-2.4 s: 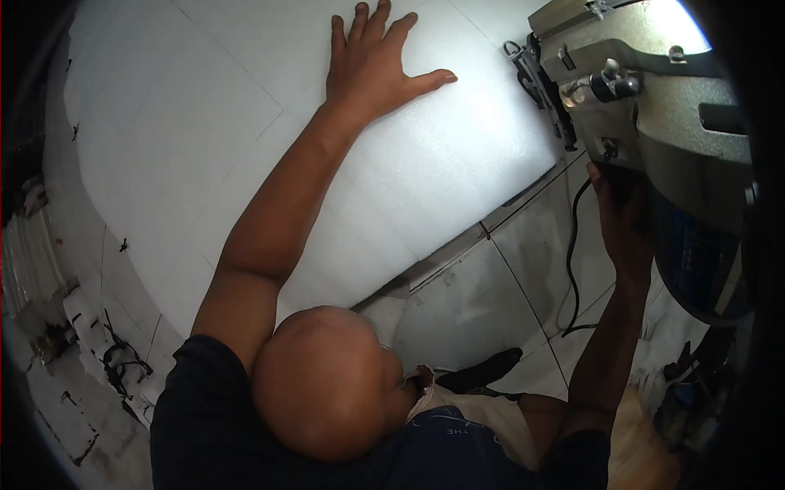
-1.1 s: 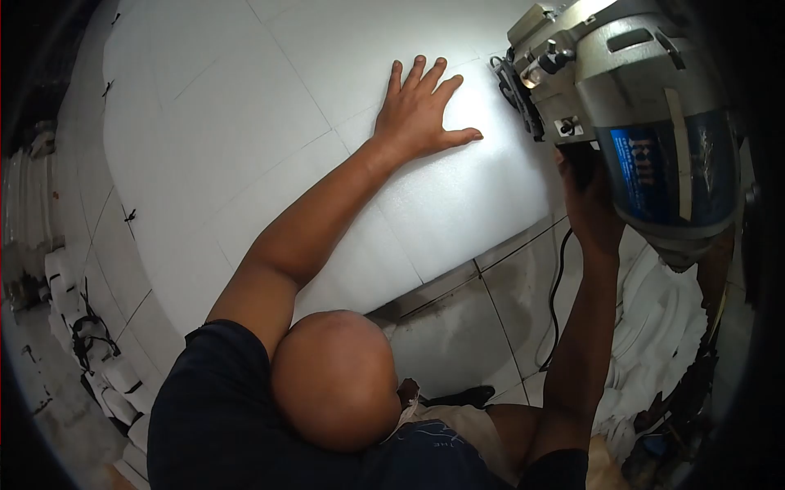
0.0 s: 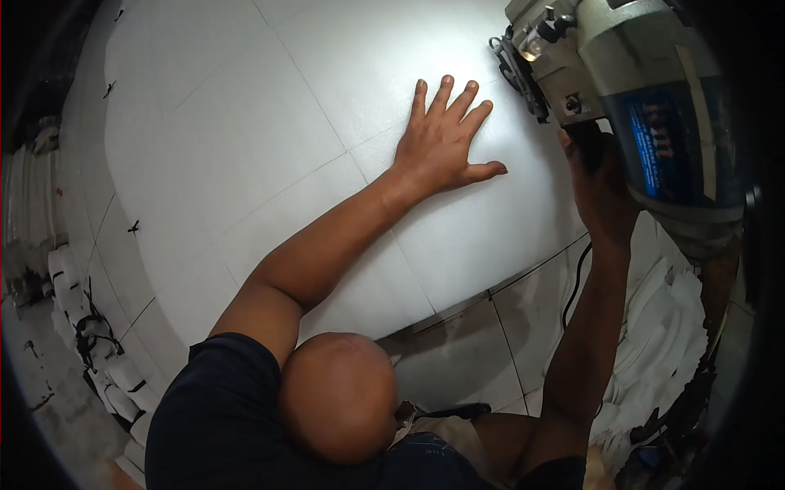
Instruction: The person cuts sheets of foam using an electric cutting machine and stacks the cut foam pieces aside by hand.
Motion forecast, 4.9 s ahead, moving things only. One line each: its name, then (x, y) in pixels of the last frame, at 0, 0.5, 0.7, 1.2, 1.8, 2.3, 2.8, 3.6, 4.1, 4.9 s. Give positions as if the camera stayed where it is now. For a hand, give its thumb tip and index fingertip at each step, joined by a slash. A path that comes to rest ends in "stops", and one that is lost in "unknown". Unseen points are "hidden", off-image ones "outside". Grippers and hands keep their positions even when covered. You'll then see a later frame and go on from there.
silver and blue electric cutting machine: (632, 88) (633, 79) (638, 115) (657, 289) (664, 310) (681, 277) (685, 254) (675, 257) (684, 282) (673, 256)
right hand: (562, 144)/(599, 129) (571, 162)/(592, 146) (586, 199)/(588, 195) (606, 315)/(621, 291) (621, 339)/(631, 322) (650, 304)/(668, 292) (646, 298)/(648, 282) (640, 314)/(648, 299) (652, 311)/(658, 301) (638, 284)/(647, 268)

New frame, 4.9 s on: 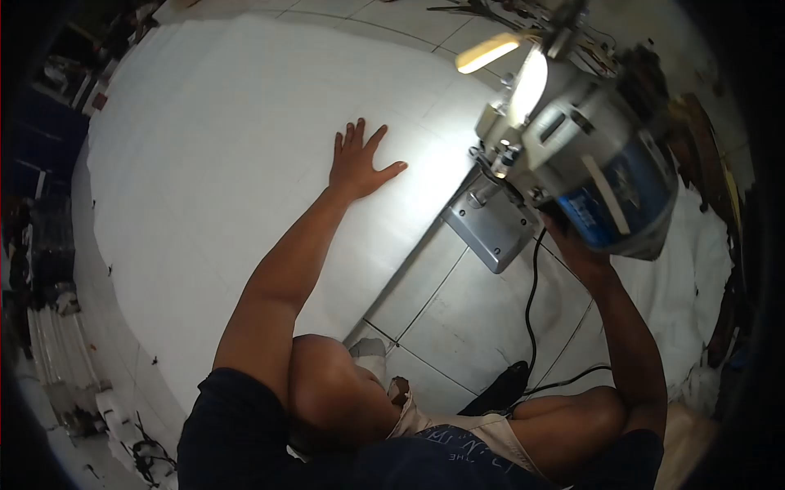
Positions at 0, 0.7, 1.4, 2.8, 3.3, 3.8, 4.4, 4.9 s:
silver and blue electric cutting machine: (564, 165) (545, 153) (562, 147) (551, 134) (553, 137) (529, 118) (507, 100) (523, 109)
left hand: (406, 167)/(385, 127) (404, 167)/(389, 125) (432, 173)/(426, 129) (390, 151)/(377, 114) (389, 159)/(375, 121) (392, 164)/(378, 126) (379, 147)/(365, 117) (372, 150)/(352, 116)
right hand: (546, 226)/(547, 203) (537, 220)/(541, 201) (542, 204)/(543, 190) (518, 195)/(528, 163) (530, 197)/(516, 182) (506, 184)/(504, 159) (489, 170)/(496, 139) (499, 189)/(503, 156)

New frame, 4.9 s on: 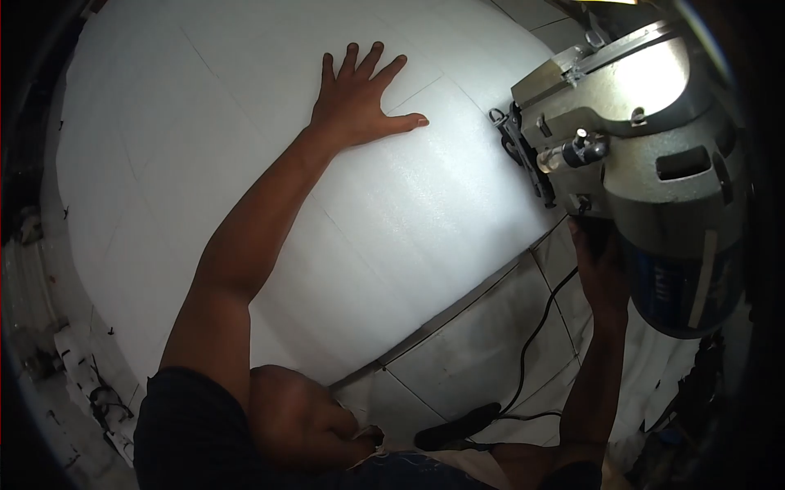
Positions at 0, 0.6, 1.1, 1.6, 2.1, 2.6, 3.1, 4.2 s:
silver and blue electric cutting machine: (644, 178) (616, 137) (591, 92) (588, 81) (583, 77) (586, 92) (580, 89) (591, 95)
left hand: (418, 126)/(399, 60) (437, 144)/(421, 82) (432, 136)/(411, 75) (444, 151)/(424, 87) (448, 151)/(427, 88) (451, 154)/(429, 98) (459, 162)/(439, 109) (490, 199)/(476, 140)
right hand: (567, 249)/(592, 217) (552, 214)/(575, 183) (536, 166)/(566, 142) (536, 161)/(569, 137) (531, 153)/(562, 128) (531, 152)/(540, 140) (530, 149)/(544, 140) (537, 153)/(557, 153)

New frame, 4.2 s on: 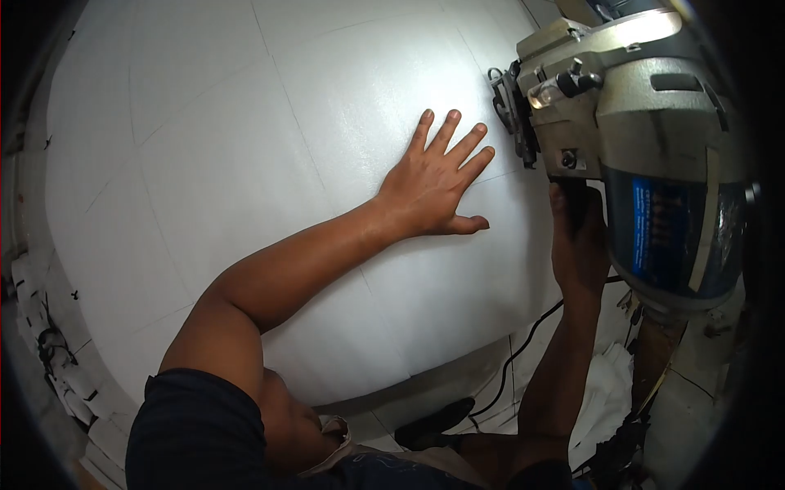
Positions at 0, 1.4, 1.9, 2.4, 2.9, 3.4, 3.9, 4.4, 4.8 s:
silver and blue electric cutting machine: (638, 145) (642, 165) (618, 337) (595, 379) (635, 350) (649, 287) (662, 256) (654, 223) (663, 223)
left hand: (484, 223)/(486, 150) (483, 208)/(487, 168) (483, 210)/(486, 168) (473, 199)/(479, 162) (486, 223)/(495, 187) (406, 325)/(397, 290) (364, 347)/(327, 327) (380, 320)/(342, 304) (393, 335)/(359, 323)
right hand: (558, 189)/(575, 191) (559, 237)/(579, 208) (546, 369)/(563, 355) (555, 396)/(567, 388) (597, 362)/(610, 358) (624, 308)/(632, 304) (634, 283)/(645, 277) (615, 263)/(620, 255) (626, 259)/(631, 253)

